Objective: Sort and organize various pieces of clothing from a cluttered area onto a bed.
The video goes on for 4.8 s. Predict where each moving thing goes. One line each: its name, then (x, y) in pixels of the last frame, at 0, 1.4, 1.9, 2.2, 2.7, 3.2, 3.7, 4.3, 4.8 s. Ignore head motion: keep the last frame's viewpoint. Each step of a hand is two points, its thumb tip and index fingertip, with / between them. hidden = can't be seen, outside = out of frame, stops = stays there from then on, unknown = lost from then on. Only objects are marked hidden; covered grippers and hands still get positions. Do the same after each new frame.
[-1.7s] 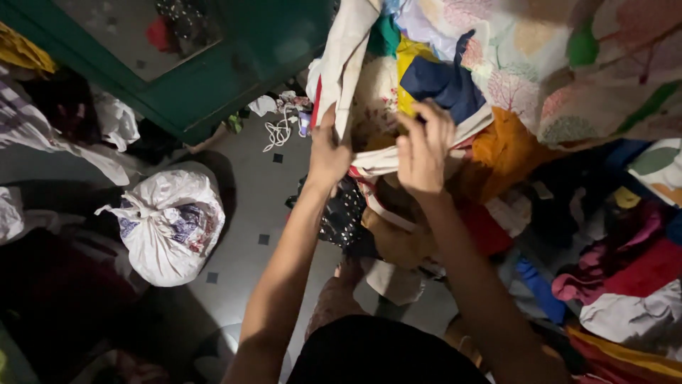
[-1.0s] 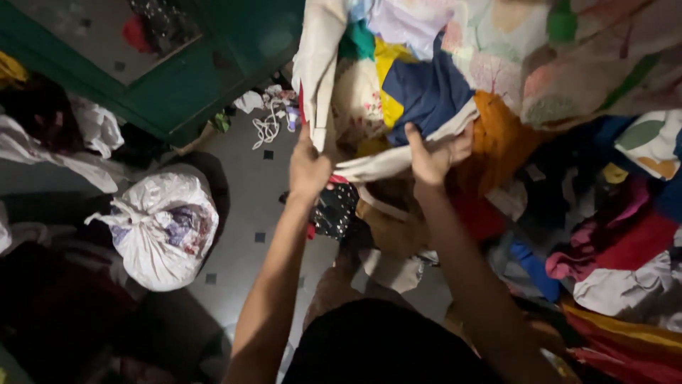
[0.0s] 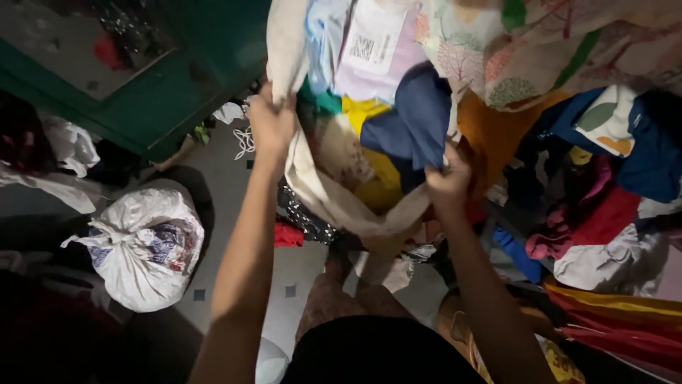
cream tote bag full of clothes: (364, 112) outside outside outside outside outside outside stops
left hand: (288, 94)/(286, 82) outside outside outside outside outside outside (133, 359)/(129, 329) (340, 251)/(343, 231)
right hand: (431, 164)/(438, 135) outside outside outside outside outside outside (169, 351)/(168, 332) (366, 253)/(373, 233)

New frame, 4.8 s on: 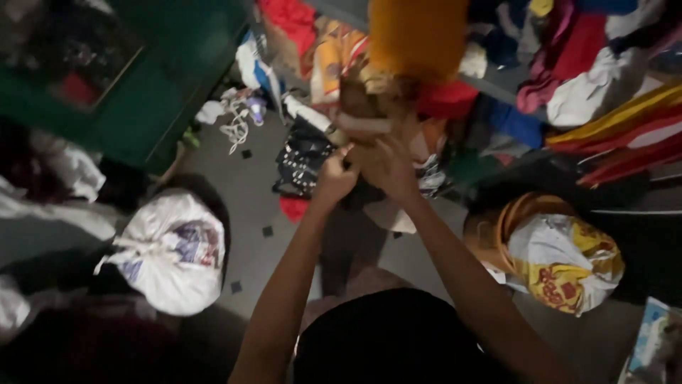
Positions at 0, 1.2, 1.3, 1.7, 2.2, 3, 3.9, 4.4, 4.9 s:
folded orange cloth: (418, 37) (400, 55) (396, 58) (398, 61) (400, 45) (334, 126) outside outside outside
left hand: (355, 161)/(352, 144) (393, 38)/(383, 18) (391, 31)/(381, 11) (394, 26)/(385, 22) (374, 31)/(379, 23) (289, 141)/(301, 143) outside outside outside
right hand: (378, 159)/(379, 139) (414, 47)/(436, 46) (416, 53)/(437, 48) (422, 51)/(454, 29) (414, 70)/(437, 51) (370, 103)/(355, 106) outside outside outside

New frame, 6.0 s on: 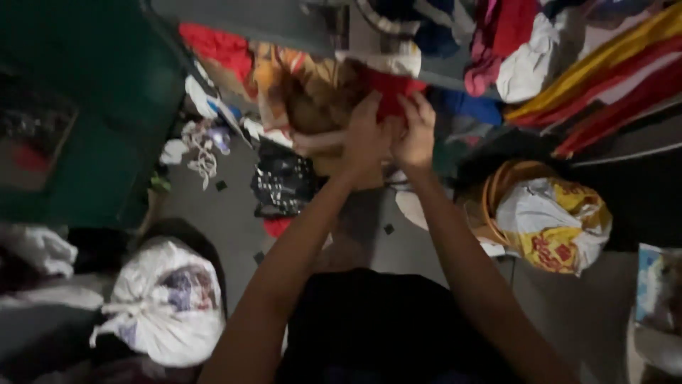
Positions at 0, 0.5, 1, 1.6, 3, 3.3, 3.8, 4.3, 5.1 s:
bundle of blue and cream printed clothes: (421, 21) (421, 21) (420, 10) (399, 57) (249, 259) outside outside outside outside
left hand: (389, 117)/(376, 94) (376, 83)/(367, 72) (381, 46)/(364, 51) (349, 102)/(351, 96) (237, 332)/(235, 309) outside outside outside outside
right hand: (396, 120)/(402, 96) (407, 46)/(450, 12) (373, 96)/(371, 93) (379, 60)/(421, 4) (234, 362)/(215, 350) outside outside outside outside

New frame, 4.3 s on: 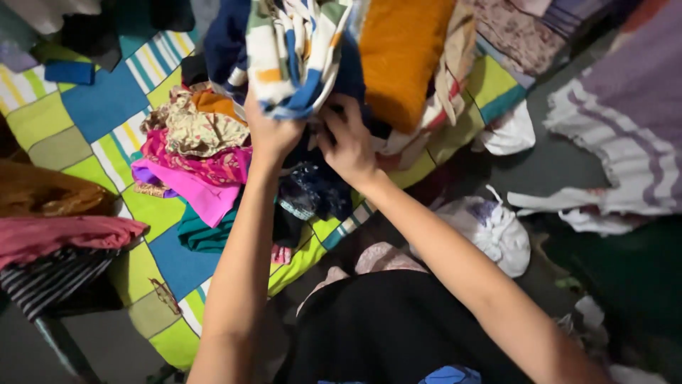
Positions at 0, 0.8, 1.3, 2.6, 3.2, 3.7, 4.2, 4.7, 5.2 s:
bundle of blue and cream printed clothes: (293, 59) (285, 88) stops
left hand: (309, 94)/(295, 73) (348, 161)/(350, 134) (471, 289)/(493, 274) outside outside outside outside outside outside
right hand: (321, 127)/(319, 105) (374, 173)/(378, 145) (491, 324)/(516, 308) outside outside outside outside outside outside

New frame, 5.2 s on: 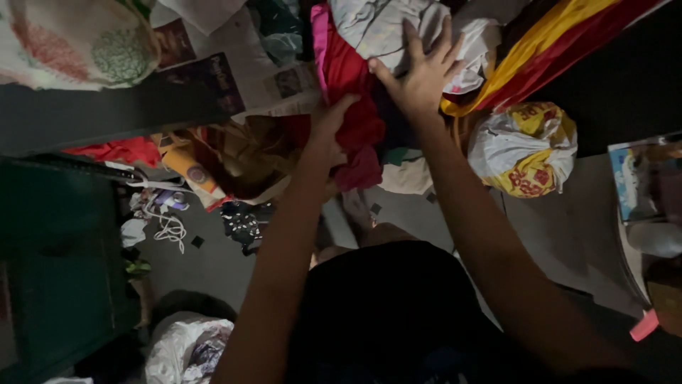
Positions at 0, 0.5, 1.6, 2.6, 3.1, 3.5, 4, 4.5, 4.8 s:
bundle of red, pink and white clothes: (384, 75) (377, 79) (298, 169) outside outside outside outside outside hidden
left hand: (356, 95)/(360, 96) (348, 114)/(334, 107) (289, 235)/(289, 224) outside outside outside outside outside outside
right hand: (374, 65)/(408, 22) (402, 41)/(459, 22) (338, 151)/(357, 159) outside outside outside outside outside outside/(184, 383)

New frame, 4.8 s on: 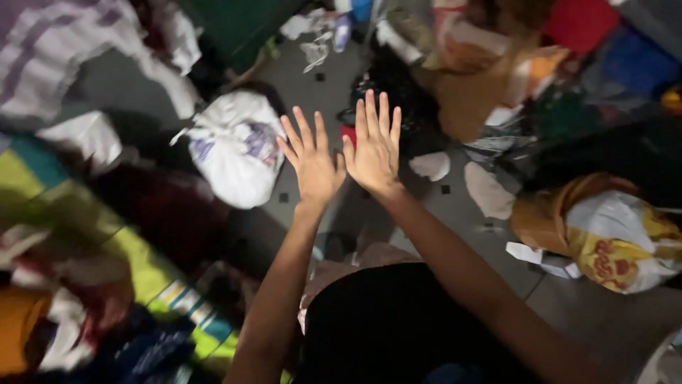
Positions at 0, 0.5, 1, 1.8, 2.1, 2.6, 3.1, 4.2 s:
green-grey camouflage garment: hidden hidden hidden outside outside outside outside (540, 12)
left hand: (339, 154)/(315, 113) (493, 75)/(495, 43) (561, 12)/outside (565, 9)/outside (560, 4)/outside outside outside (512, 26)/(492, 15)
right hand: (346, 139)/(363, 100) (498, 75)/(535, 46) (567, 11)/outside outside outside (582, 6)/outside (551, 19)/(563, 13) (547, 50)/(563, 67)

